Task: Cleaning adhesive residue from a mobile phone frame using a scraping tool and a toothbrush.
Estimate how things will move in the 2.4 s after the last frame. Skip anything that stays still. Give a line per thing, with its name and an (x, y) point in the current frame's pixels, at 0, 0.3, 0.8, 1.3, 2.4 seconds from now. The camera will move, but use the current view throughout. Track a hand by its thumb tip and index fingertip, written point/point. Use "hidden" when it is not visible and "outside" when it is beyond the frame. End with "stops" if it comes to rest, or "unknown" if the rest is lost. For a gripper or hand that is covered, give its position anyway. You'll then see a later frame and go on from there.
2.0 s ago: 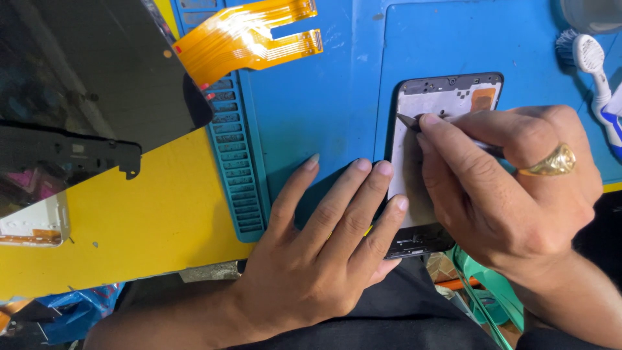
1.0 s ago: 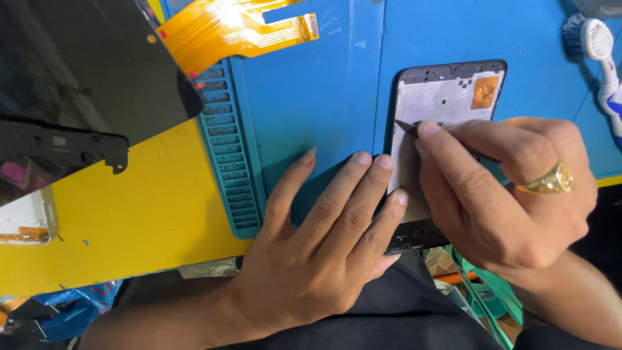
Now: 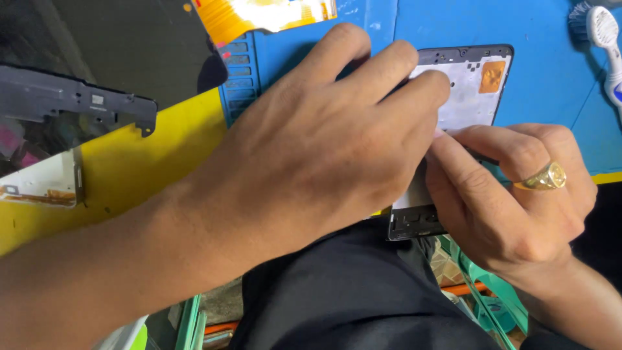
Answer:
metal craft knife scraper: (476, 156) (474, 164) (473, 169) (462, 195) (457, 229)
left hand: (417, 106)/(391, 149) (407, 103)/(395, 123) (401, 123)/(400, 118) (380, 166)/(404, 115) (383, 170)/(413, 100)
right hand: (444, 134)/(435, 133) (445, 143)/(431, 138) (445, 144)/(429, 141) (435, 182)/(427, 170) (428, 218)/(420, 204)

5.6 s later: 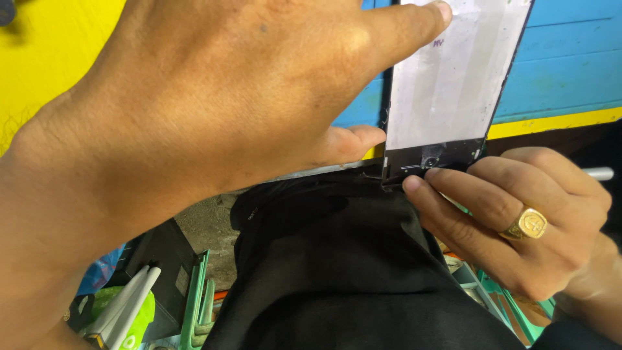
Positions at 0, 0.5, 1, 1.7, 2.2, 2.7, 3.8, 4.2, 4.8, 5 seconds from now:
phone frame with silver plate and copper patch: hidden hidden hidden (428, 62) outside outside (557, 56) (482, 116) (445, 114) (434, 113)
metal craft knife scraper: (491, 177) (489, 178) (477, 179) (489, 197) (561, 217) outside (610, 233) (565, 228) (517, 222) (494, 223)
right hand: (434, 198)/(413, 185) (431, 196)/(411, 184) (465, 192)/(450, 180) (455, 167)/(414, 180) (540, 175)/(469, 159) outside/(548, 163) (567, 204)/(510, 193) outside/(609, 137) (484, 198)/(447, 192) (465, 203)/(431, 197)

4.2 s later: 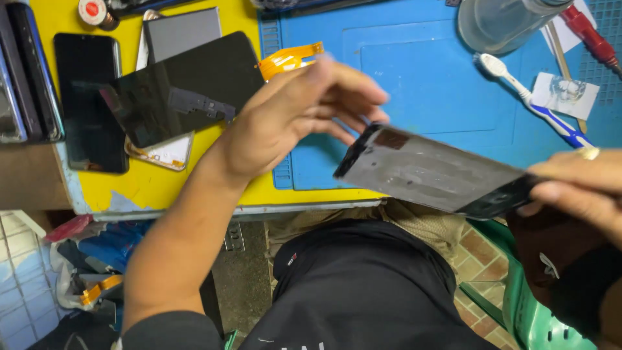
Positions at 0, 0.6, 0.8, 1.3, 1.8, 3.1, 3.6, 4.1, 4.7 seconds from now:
phone frame with silver plate and copper patch: (437, 175) (414, 173) (410, 173) (406, 167) (397, 151) stops
metal craft knife scraper: (495, 241) (478, 247) (465, 251) (447, 195) (427, 129) (416, 133) (414, 147) (393, 164) (387, 158)
left hand: (317, 75)/(378, 94) (403, 240)/(397, 175) (404, 221)/(396, 173) (404, 229)/(394, 178) (377, 195)/(391, 167) (386, 195)/(391, 169) (380, 199)/(390, 172) (378, 207)/(387, 175) (378, 207)/(384, 172)
right hand: (538, 192)/(512, 187) (452, 230)/(432, 230) (443, 236)/(424, 236) (484, 188)/(473, 161) (408, 122)/(400, 119) (406, 131)/(398, 126) (403, 152)/(396, 141) (400, 180)/(394, 146) (390, 170)/(388, 142)

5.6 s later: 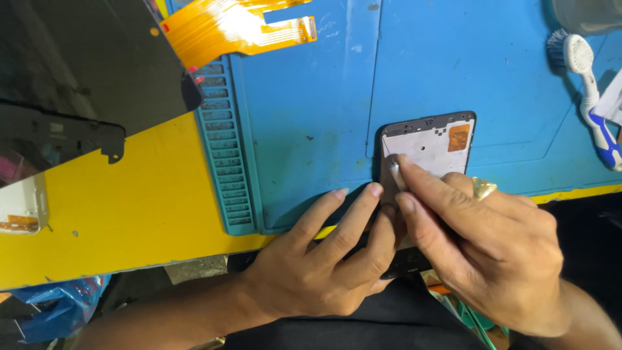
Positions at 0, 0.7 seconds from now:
phone frame with silver plate and copper patch: (421, 192) (450, 202)
metal craft knife scraper: (403, 189) (539, 226)
left hand: (408, 272)/(394, 220) (466, 331)/(447, 227)
right hand: (408, 202)/(411, 160) (482, 234)/(488, 184)

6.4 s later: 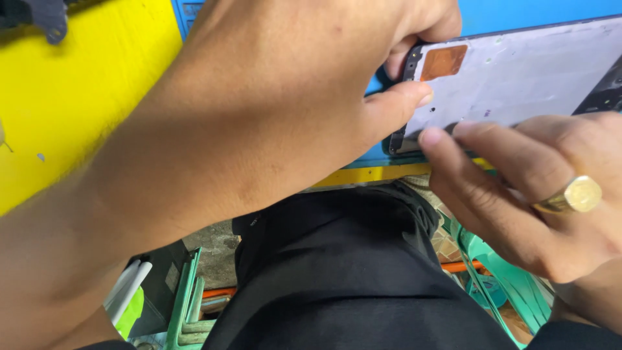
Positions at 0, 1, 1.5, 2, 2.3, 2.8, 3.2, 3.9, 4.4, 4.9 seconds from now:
phone frame with silver plate and copper patch: (515, 89) (538, 54) (524, 54) (531, 58) (533, 59) (536, 57) (535, 55) (550, 51) stops
metal craft knife scraper: hidden (506, 114) (499, 117) (501, 120) (500, 119) (504, 116) (508, 109) (534, 99) (538, 98) (546, 99)
left hand: (420, 117)/(437, 53) (410, 90)/(423, 62) (417, 76)/(407, 72) (412, 119)/(422, 65) (411, 129)/(425, 65) (406, 129)/(426, 62) (407, 127)/(419, 67) (404, 127)/(417, 70) (403, 124)/(415, 71) (407, 128)/(421, 69)
right hand: (433, 164)/(434, 136) (457, 107)/(456, 92) (454, 104)/(450, 91) (450, 106)/(448, 90) (447, 108)/(445, 89) (448, 105)/(447, 83) (450, 88)/(449, 74) (452, 77)/(456, 54) (450, 69)/(461, 47) (469, 54)/(474, 50)

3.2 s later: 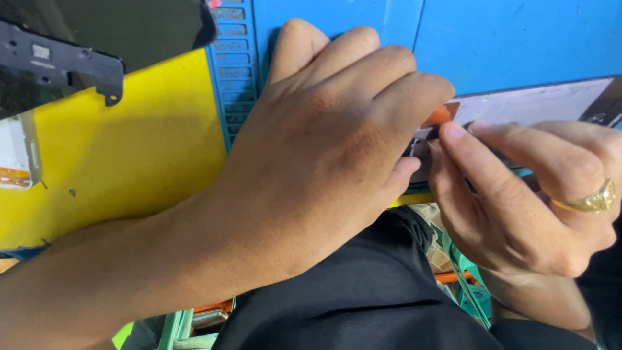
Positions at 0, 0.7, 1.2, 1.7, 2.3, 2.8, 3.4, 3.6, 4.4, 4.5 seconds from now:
phone frame with silver plate and copper patch: (522, 117) (534, 115) (535, 116) (536, 118) (534, 121) (549, 135) (594, 119) outside (500, 81) (499, 81)
metal craft knife scraper: (500, 156) (522, 152) (525, 151) (531, 152) (522, 161) hidden hidden hidden (500, 187) (495, 184)
left hand: (410, 164)/(425, 122) (408, 165)/(423, 124) (407, 163)/(422, 126) (411, 166)/(427, 125) (411, 169)/(436, 119) (414, 176)/(447, 127) outside outside (464, 72)/(400, 84) (468, 68)/(403, 81)
right hand: (449, 133)/(448, 122) (452, 128)/(455, 109) (450, 121)/(459, 104) (465, 108)/(470, 107) (456, 124)/(461, 115) outside outside outside (482, 173)/(443, 155) (487, 166)/(444, 154)

